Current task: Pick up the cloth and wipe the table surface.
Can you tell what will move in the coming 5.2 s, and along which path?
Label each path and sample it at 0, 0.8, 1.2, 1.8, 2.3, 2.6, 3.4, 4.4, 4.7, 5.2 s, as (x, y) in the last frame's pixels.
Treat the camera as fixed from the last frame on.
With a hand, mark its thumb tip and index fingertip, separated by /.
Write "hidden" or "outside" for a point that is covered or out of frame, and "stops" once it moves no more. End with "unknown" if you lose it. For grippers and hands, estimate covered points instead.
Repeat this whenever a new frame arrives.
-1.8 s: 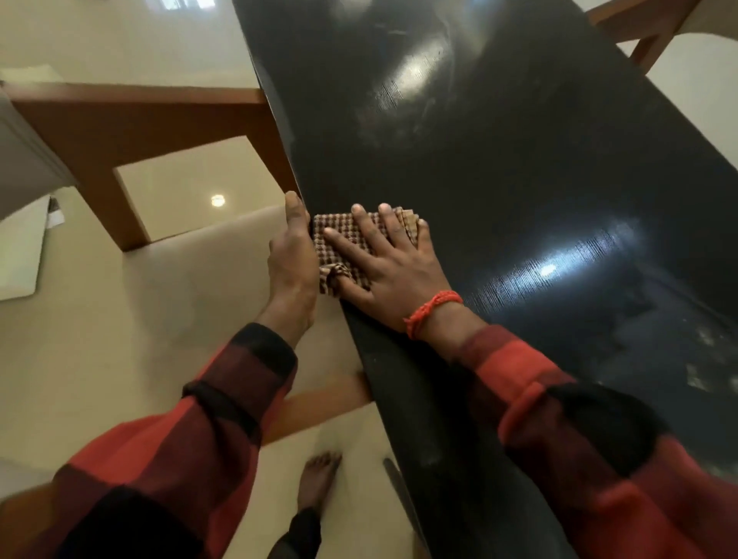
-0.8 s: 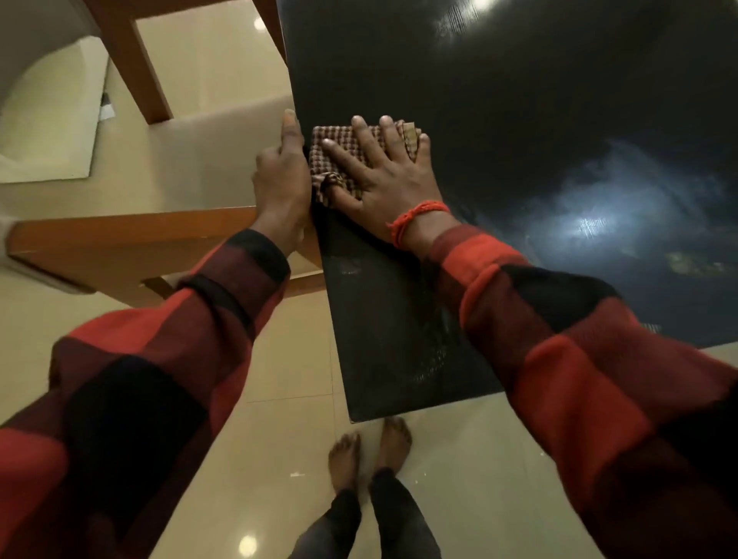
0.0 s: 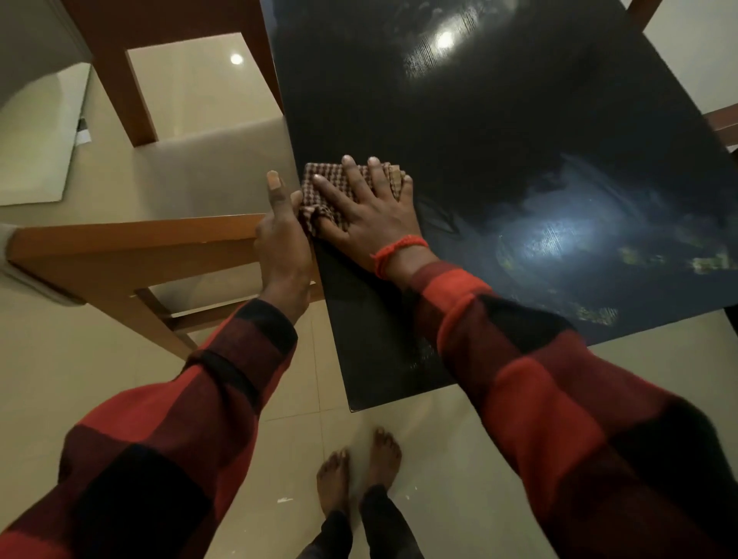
brown checkered cloth: (349, 192) (405, 272) (525, 217) (373, 286) (449, 276) (376, 334) (417, 310) (585, 274) (588, 192) (582, 215)
left hand: (277, 176)/(317, 191) (305, 193)/(333, 210) (312, 200)/(335, 215) (293, 198)/(320, 210) (309, 234)/(330, 261) (315, 240)/(336, 269) (319, 250)/(337, 278) (485, 333)/(462, 265) (547, 273)/(528, 210) (541, 270)/(523, 217)
right hand: (322, 218)/(323, 174) (385, 303)/(383, 251) (491, 222)/(511, 189) (337, 318)/(348, 264) (412, 293)/(428, 251) (338, 370)/(351, 310) (383, 333)/(398, 285) (554, 285)/(565, 246) (563, 200)/(566, 167) (561, 238)/(553, 197)

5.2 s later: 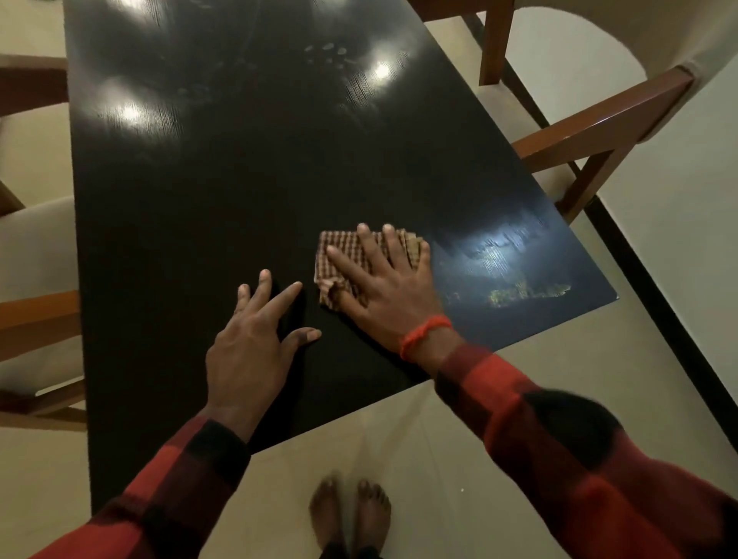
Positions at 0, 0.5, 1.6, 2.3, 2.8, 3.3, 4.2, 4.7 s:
brown checkered cloth: (364, 263) (432, 225) (561, 250) (514, 199) (544, 254) (393, 353) (374, 330) (290, 391)
left hand: (316, 327)/(296, 274) (319, 326)/(301, 278) (371, 334)/(366, 283) (375, 337)/(364, 288) (369, 336)/(364, 285) (340, 329)/(344, 283) (293, 322)/(305, 294) (221, 356)/(237, 343)
right hand: (340, 290)/(337, 247) (403, 238)/(411, 202) (528, 260)/(542, 227) (489, 212)/(493, 176) (521, 276)/(519, 233) (362, 388)/(365, 333) (341, 379)/(357, 318) (305, 343)/(281, 352)

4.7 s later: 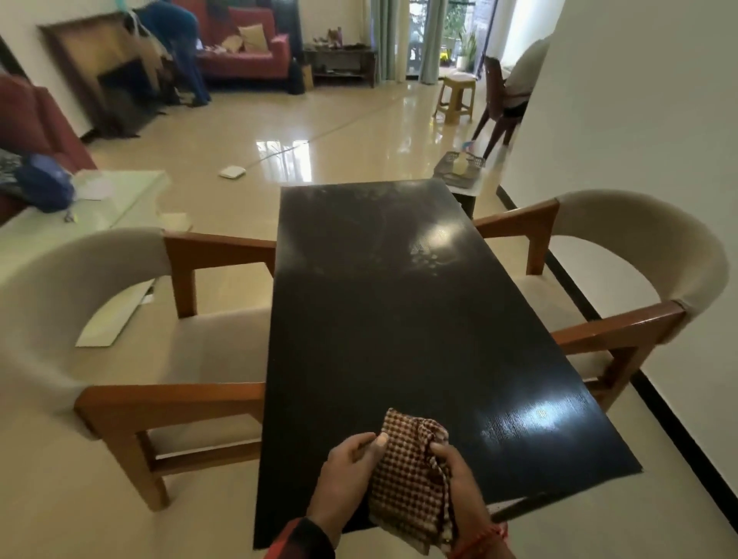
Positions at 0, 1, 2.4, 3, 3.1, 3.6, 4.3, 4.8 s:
brown checkered cloth: (412, 476) outside (15, 169) (162, 118) (180, 111) (254, 89) (340, 91) (389, 97)
left hand: (383, 441)/(382, 438) outside (15, 152)/(27, 153) (163, 109)/(170, 110) (181, 101)/(189, 103) (258, 82)/(263, 84) (343, 81)/(346, 84) (395, 91)/(398, 93)
right hand: (423, 446)/(402, 451) outside (30, 163)/(33, 159) (173, 113)/(176, 110) (190, 106)/(193, 104) (261, 85)/(265, 83) (346, 90)/(353, 94) (393, 98)/(398, 99)

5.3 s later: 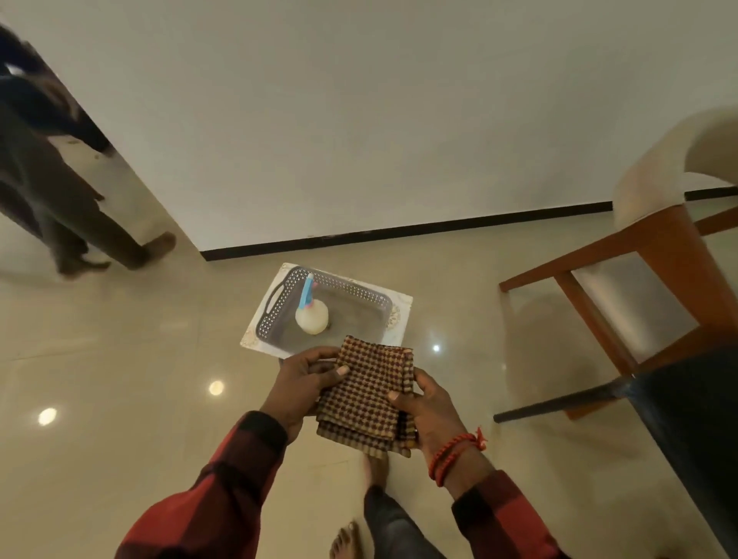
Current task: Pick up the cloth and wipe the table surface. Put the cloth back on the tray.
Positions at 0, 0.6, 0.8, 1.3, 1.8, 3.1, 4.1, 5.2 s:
brown checkered cloth: (368, 395) (352, 339) (353, 336) (352, 317) (357, 321) (333, 329) stops
grey perforated plastic tray: (327, 318) (327, 318) (327, 318) (327, 318) (327, 318) (322, 317) (305, 314) (302, 320)
white floral placemats: (392, 317) (392, 317) (392, 317) (392, 317) (392, 317) (392, 317) (392, 317) (372, 321)
left hand: (344, 368)/(347, 355) (335, 337)/(335, 325) (334, 339)/(338, 322) (333, 339)/(342, 321) (342, 345)/(349, 330) (307, 336)/(289, 330) (278, 343)/(274, 336) (272, 350)/(271, 345)
right hand: (392, 395)/(393, 371) (370, 349)/(372, 334) (369, 347)/(373, 335) (366, 328)/(357, 313) (362, 335)/(364, 320) (367, 293)/(362, 289) (349, 293)/(349, 294) (347, 289)/(346, 276)

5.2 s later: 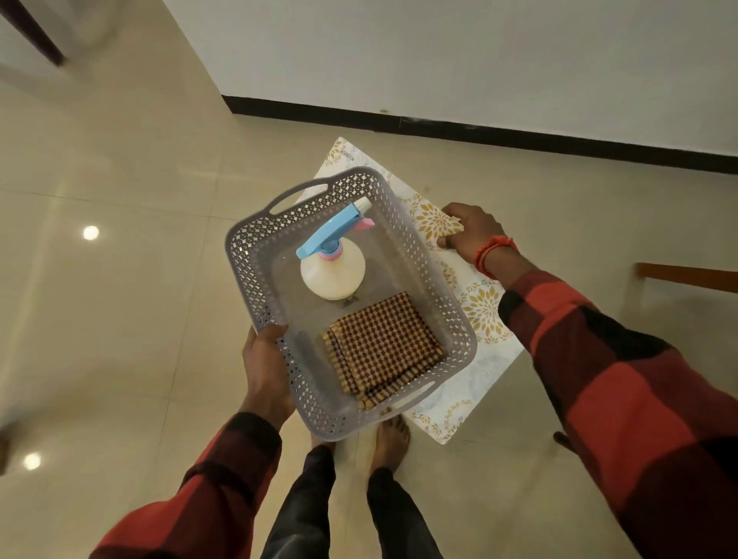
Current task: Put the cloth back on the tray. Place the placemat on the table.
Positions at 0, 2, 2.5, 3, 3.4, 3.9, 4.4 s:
grey perforated plastic tray: (349, 302) (409, 302) (411, 311) (414, 321) hidden hidden hidden
white floral placemats: (455, 297) (557, 256) (592, 277) (638, 304) outside hidden hidden
left hand: (284, 330)/(286, 314) (334, 285)/(344, 272) unknown
right hand: (437, 242)/(440, 215) (655, 194)/(669, 155) unknown

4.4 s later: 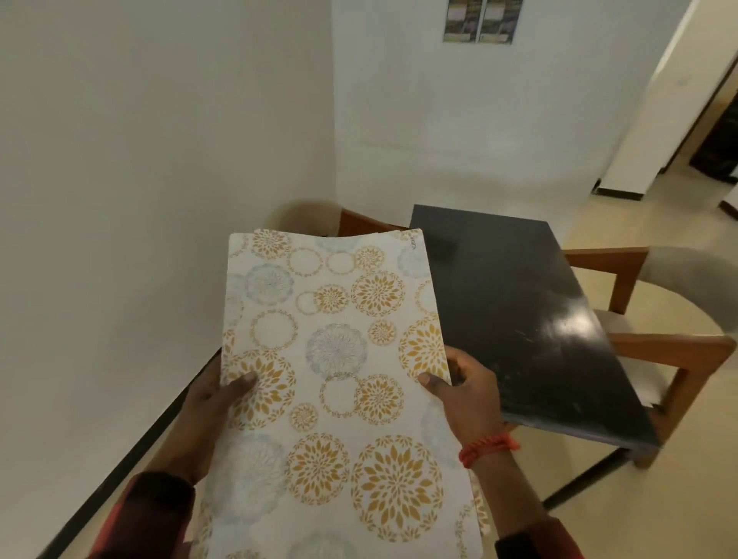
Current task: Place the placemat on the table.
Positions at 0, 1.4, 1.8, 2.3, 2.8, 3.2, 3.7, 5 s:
white floral placemats: (337, 380) (434, 268) (442, 260) (444, 269) (446, 267) (441, 270) (441, 271) (448, 257)
left hand: (253, 378)/(261, 353) (398, 259)/(396, 249) (410, 252)/(407, 245) (408, 263)/(405, 257) (411, 266)/(407, 259) (407, 268)/(400, 262) (405, 269)/(400, 264) (414, 260)/(404, 257)
right hand: (422, 375)/(426, 352) (478, 286)/(485, 277) (485, 275)/(489, 268) (481, 275)/(486, 269) (481, 275)/(485, 271) (477, 282)/(482, 277) (477, 282)/(483, 278) (488, 266)/(491, 259)

